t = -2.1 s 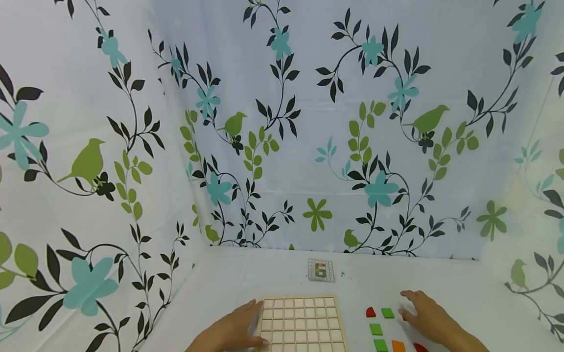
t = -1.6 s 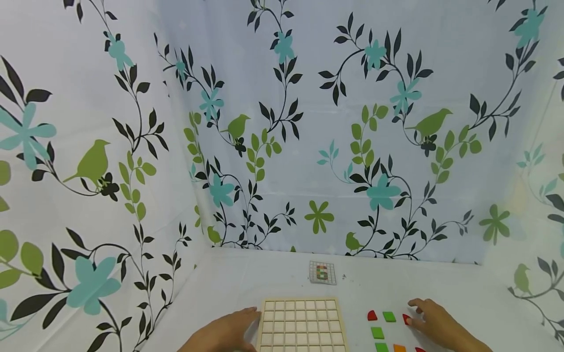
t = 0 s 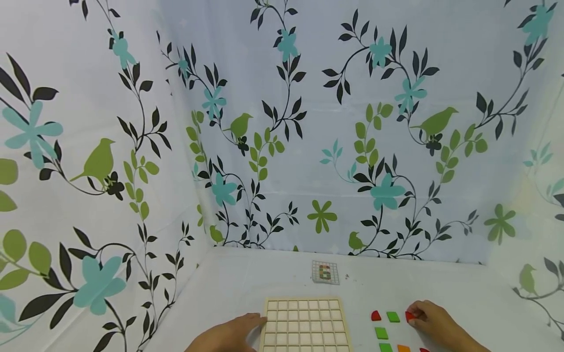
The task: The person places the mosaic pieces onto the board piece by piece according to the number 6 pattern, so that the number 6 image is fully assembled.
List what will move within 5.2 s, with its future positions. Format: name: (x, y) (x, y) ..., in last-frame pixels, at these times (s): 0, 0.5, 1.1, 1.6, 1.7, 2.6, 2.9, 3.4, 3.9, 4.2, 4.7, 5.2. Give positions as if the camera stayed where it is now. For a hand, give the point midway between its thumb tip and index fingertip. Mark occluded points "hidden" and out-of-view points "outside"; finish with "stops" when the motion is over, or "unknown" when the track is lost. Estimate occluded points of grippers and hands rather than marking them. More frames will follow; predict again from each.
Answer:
red quarter-circle tile: (410, 316) (394, 307) (367, 306) (344, 310) (342, 310) (319, 310) (318, 310) (316, 313) stops
right hand: (401, 317) (385, 308) (360, 308) (337, 311) (333, 312) (313, 313) (312, 313) (311, 315) (307, 315) (308, 313) (318, 306) (360, 293)

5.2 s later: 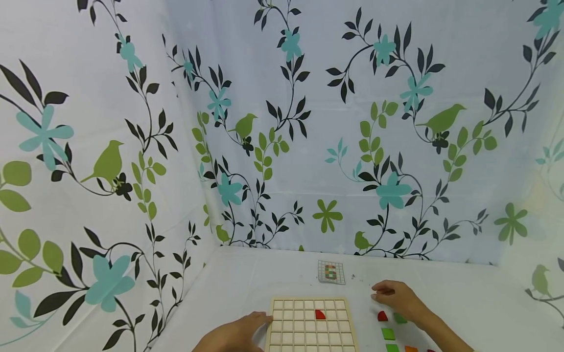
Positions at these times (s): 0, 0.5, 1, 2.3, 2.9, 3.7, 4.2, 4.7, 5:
green square tile: (400, 318) (400, 318) (400, 315) (395, 311) (366, 308) (334, 310) (319, 309) (313, 312) (309, 314)
right hand: (366, 293) (386, 307) (388, 313) (386, 311) (359, 306) (326, 309) (312, 309) (306, 313) (303, 314)

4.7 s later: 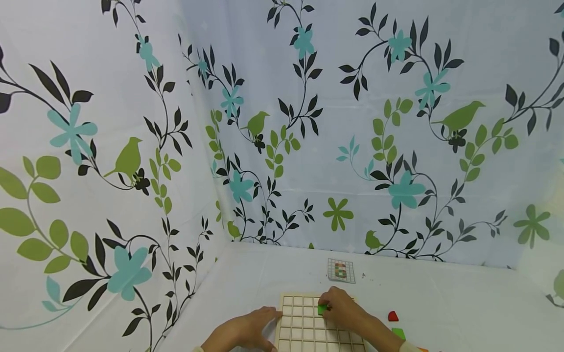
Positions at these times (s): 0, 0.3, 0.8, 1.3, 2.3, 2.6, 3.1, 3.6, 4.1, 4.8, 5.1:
red quarter-circle tile: (393, 317) (393, 317) (393, 317) (393, 317) (393, 317) (393, 317) (393, 317) (393, 316) (389, 313) (349, 303) (329, 303)
right hand: (316, 310) (313, 311) (312, 311) (310, 312) (362, 294) (379, 298) (386, 310) (387, 314) (383, 312) (345, 303) (326, 303)

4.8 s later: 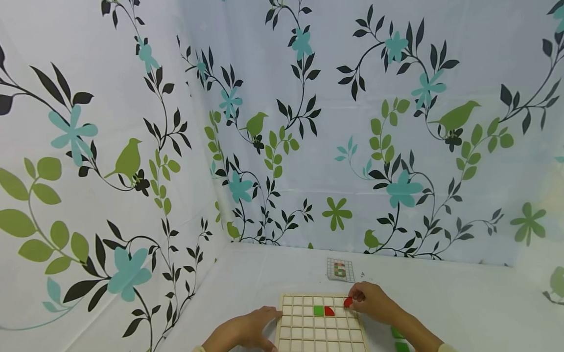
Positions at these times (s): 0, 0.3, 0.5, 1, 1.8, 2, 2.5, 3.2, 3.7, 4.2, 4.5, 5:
red quarter-circle tile: (348, 302) (329, 302) (319, 302) (310, 308) stops
green square tile: (397, 332) (397, 332) (397, 332) (397, 332) (397, 332) (397, 332) (397, 332) (397, 332) (397, 332) (399, 330) (398, 330) (371, 315)
right hand: (344, 302) (325, 302) (315, 303) (307, 308) (303, 313) (304, 314) (309, 310) (384, 310) (391, 326) (392, 328) (391, 327) (365, 314)

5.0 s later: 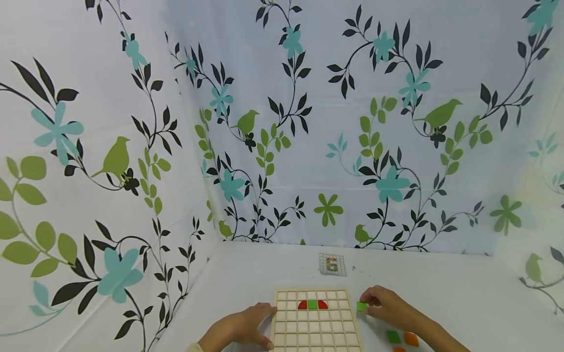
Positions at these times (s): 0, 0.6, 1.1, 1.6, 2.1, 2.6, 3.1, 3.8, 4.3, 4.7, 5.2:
green square tile: (362, 307) (323, 305) (309, 314) (303, 315) stops
right hand: (357, 306) (318, 304) (304, 312) (297, 314) (297, 316) (297, 313) (361, 289) (395, 318) (388, 327) (391, 331) (390, 333)

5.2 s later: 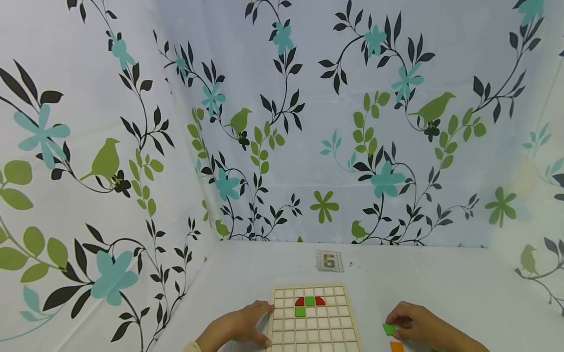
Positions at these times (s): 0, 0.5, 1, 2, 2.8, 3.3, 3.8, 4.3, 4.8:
green square tile: (389, 329) (388, 326) (373, 312) (328, 309) (307, 321) (301, 322) stops
right hand: (386, 328) (384, 325) (368, 312) (322, 310) (301, 323) (294, 325) (293, 326) (294, 323) (330, 298)

